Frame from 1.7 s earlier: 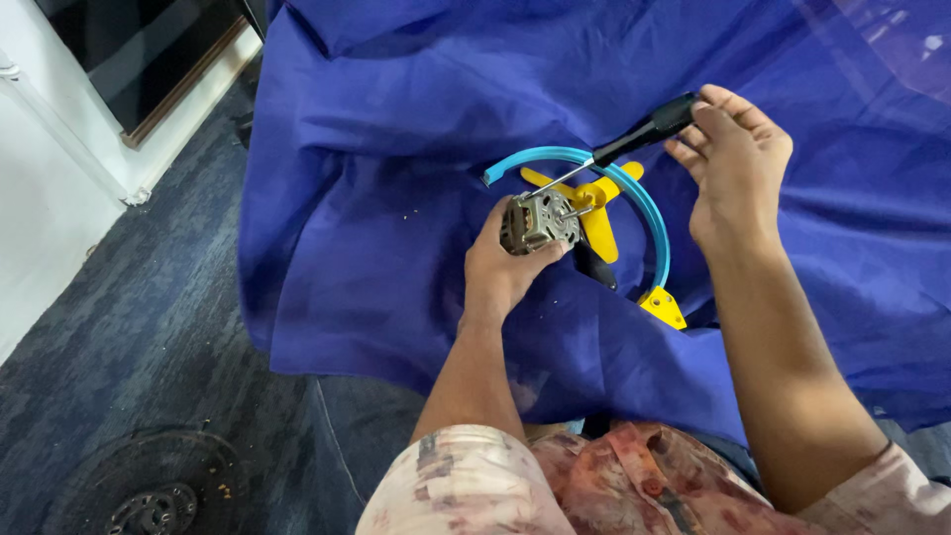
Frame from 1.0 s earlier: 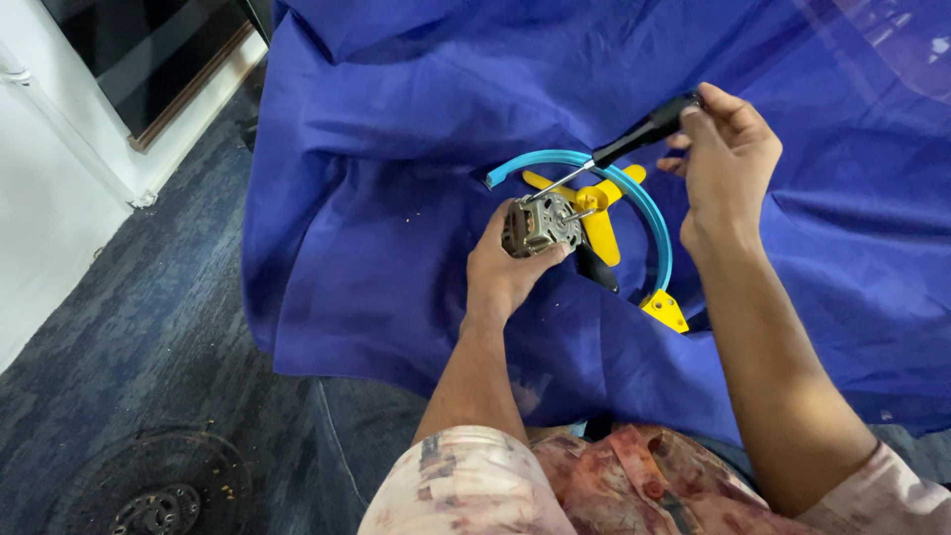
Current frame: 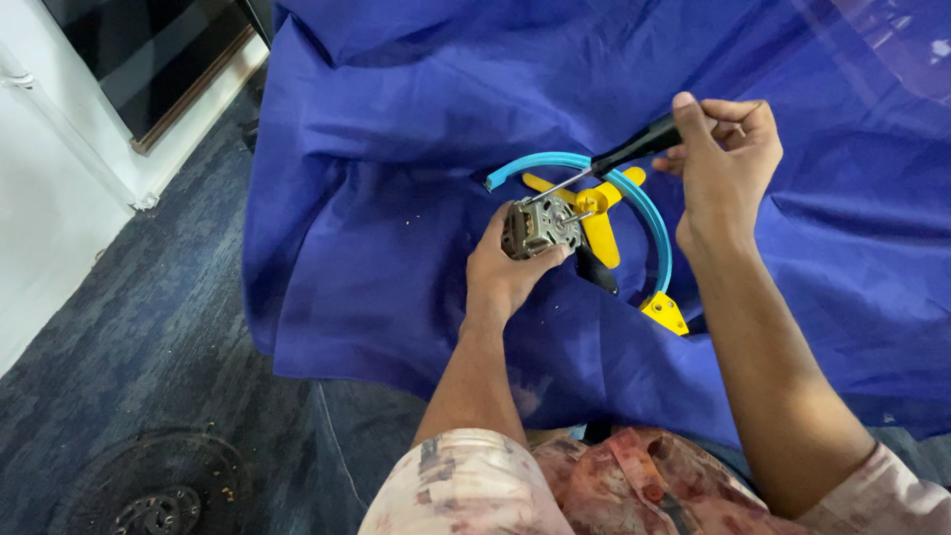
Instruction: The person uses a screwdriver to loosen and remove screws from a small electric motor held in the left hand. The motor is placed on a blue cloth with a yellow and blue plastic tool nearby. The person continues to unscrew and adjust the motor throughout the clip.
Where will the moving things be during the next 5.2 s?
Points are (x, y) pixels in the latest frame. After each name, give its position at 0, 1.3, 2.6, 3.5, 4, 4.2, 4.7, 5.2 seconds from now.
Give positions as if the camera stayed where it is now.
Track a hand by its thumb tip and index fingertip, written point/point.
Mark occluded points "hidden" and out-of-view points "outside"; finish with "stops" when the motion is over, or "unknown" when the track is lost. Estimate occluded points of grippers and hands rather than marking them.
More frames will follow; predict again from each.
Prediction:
black-handled screwdriver: (623, 152) (618, 148) (622, 153) (623, 151) (619, 148) (621, 148) (623, 149) (607, 132)
right hand: (686, 97)/(702, 108) (693, 100)/(702, 96) (693, 91)/(698, 100) (690, 92)/(701, 100) (703, 105)/(701, 104) (689, 92)/(696, 102) (691, 96)/(704, 108) (665, 63)/(679, 71)

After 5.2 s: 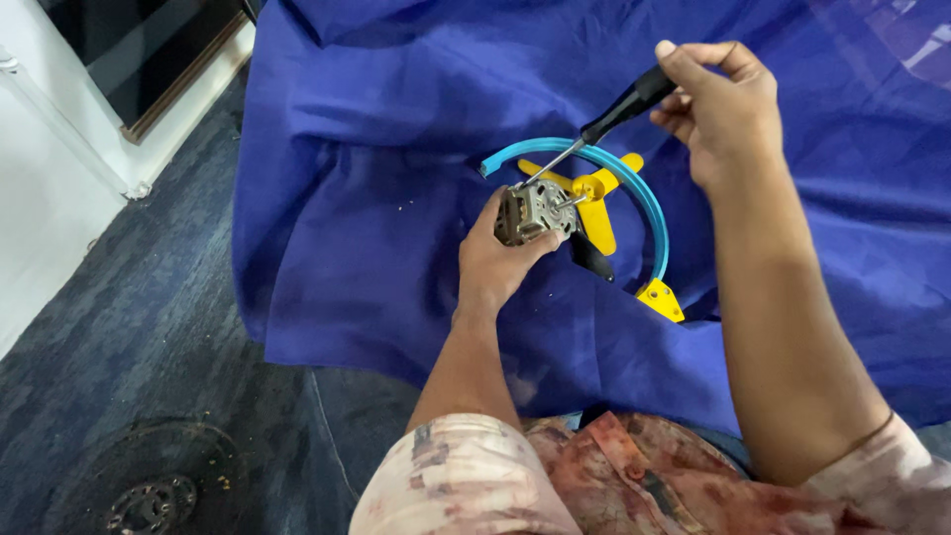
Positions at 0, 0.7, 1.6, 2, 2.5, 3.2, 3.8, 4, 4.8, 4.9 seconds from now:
black-handled screwdriver: (606, 120) (613, 138) stops
right hand: (665, 48)/(680, 56) (685, 78)/(689, 81) (691, 87)/(696, 81) (700, 90)/(697, 75) (689, 85)/(699, 84) (684, 83)/(694, 78) (698, 77)/(696, 81) (689, 76)/(695, 90) (690, 78)/(696, 91) (684, 80)/(685, 84)

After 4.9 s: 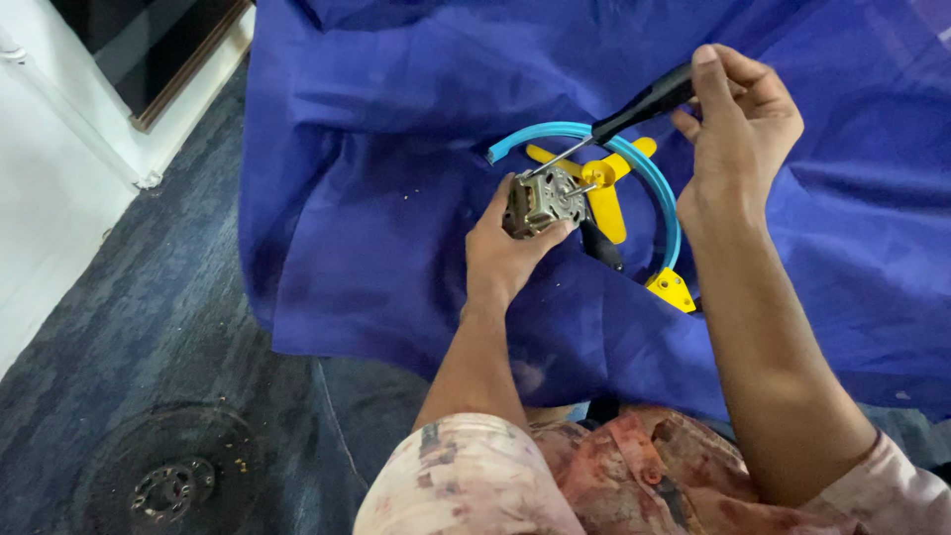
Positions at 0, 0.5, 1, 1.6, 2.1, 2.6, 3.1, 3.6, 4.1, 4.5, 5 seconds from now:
right hand: (702, 57)/(703, 61) (711, 58)/(723, 57) (720, 60)/(717, 58) (714, 63)/(715, 74) (706, 64)/(707, 55) (698, 62)/(710, 71) (710, 49)/(723, 74) (707, 69)/(718, 72) (698, 51)/(715, 65) (698, 55)/(710, 70) (710, 38)/(711, 64)

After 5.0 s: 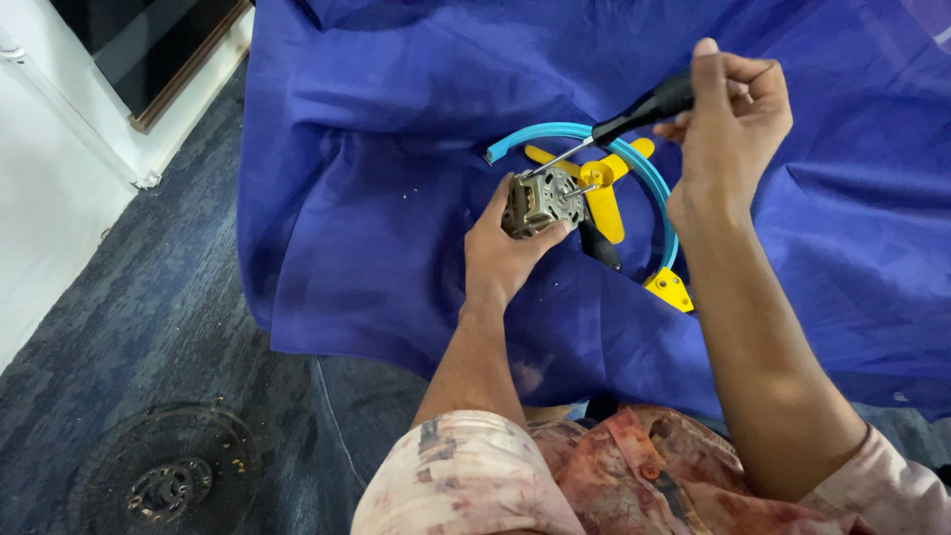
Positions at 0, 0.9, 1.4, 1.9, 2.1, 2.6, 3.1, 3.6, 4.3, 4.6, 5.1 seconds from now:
right hand: (708, 39)/(709, 64) (704, 60)/(708, 59) (690, 52)/(715, 61) (708, 63)/(712, 62) (691, 54)/(711, 67) (706, 68)/(712, 63) (684, 58)/(706, 56) (700, 53)/(714, 68) (697, 56)/(700, 61) (709, 51)/(705, 48) (700, 57)/(713, 66)

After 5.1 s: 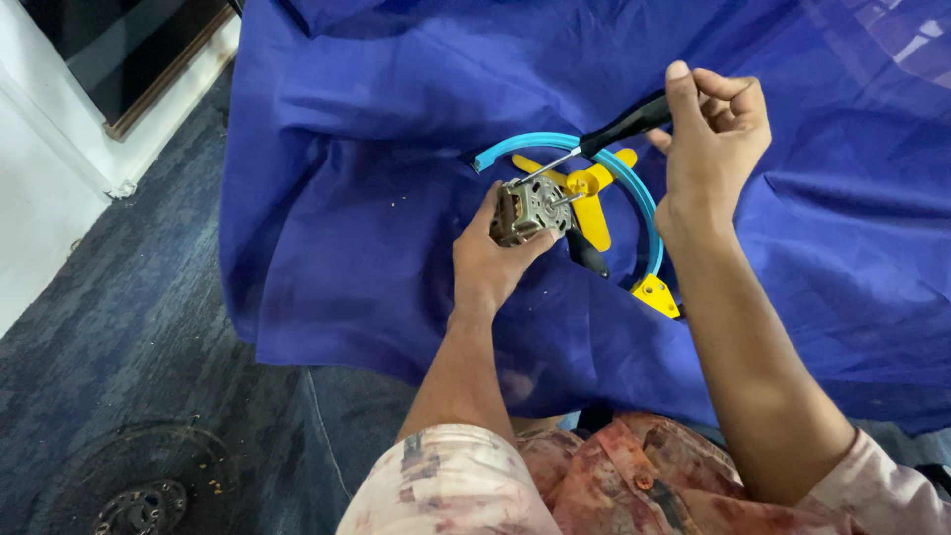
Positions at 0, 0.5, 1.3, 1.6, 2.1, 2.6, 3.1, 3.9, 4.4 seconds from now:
right hand: (680, 75)/(693, 83) (681, 72)/(683, 70) (693, 87)/(694, 84) (689, 82)/(700, 78) (693, 90)/(691, 88) (686, 94)/(685, 85) (687, 91)/(684, 81) (668, 82)/(677, 69) (665, 73)/(667, 68)

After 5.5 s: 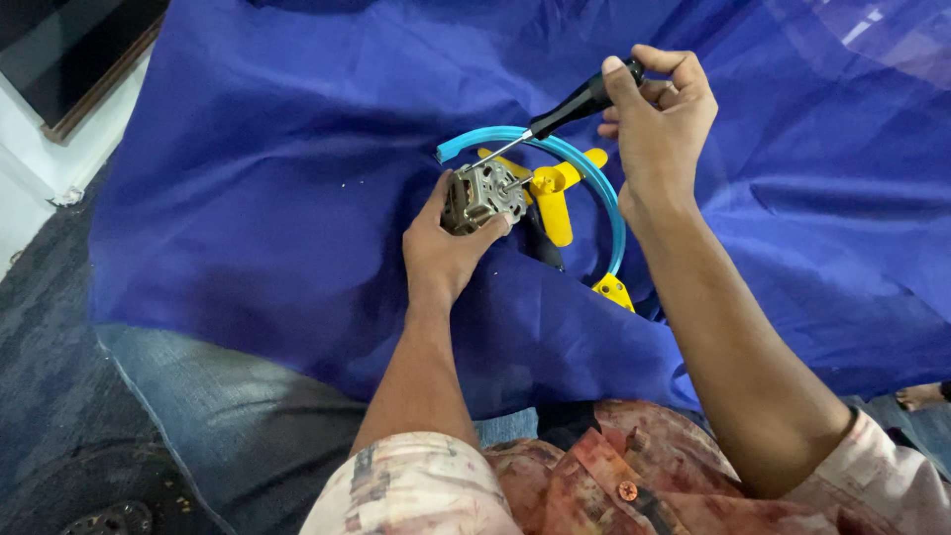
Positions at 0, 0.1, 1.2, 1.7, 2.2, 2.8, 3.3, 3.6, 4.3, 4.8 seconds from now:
black-handled screwdriver: (556, 114) (556, 115) (562, 123) (566, 122) (534, 139) (578, 126) (577, 122) (569, 121) stops
small metal electric motor: (483, 199) (482, 197) (486, 205) (490, 201) (466, 218) (498, 207) (500, 205) (495, 202) stops
left hand: (509, 222)/(446, 171) (508, 221)/(448, 170) (507, 227)/(448, 178) (511, 222)/(452, 172) (484, 242)/(429, 197) (519, 231)/(459, 172) (523, 230)/(461, 172) (517, 224)/(456, 171) stops
right hand: (612, 65)/(632, 57) (609, 62)/(632, 62) (629, 72)/(637, 70) (642, 72)/(647, 67) (608, 95)/(610, 85) (660, 87)/(666, 72) (664, 76)/(660, 74) (654, 80)/(653, 72) (639, 82)/(643, 69) (638, 83)/(654, 72)

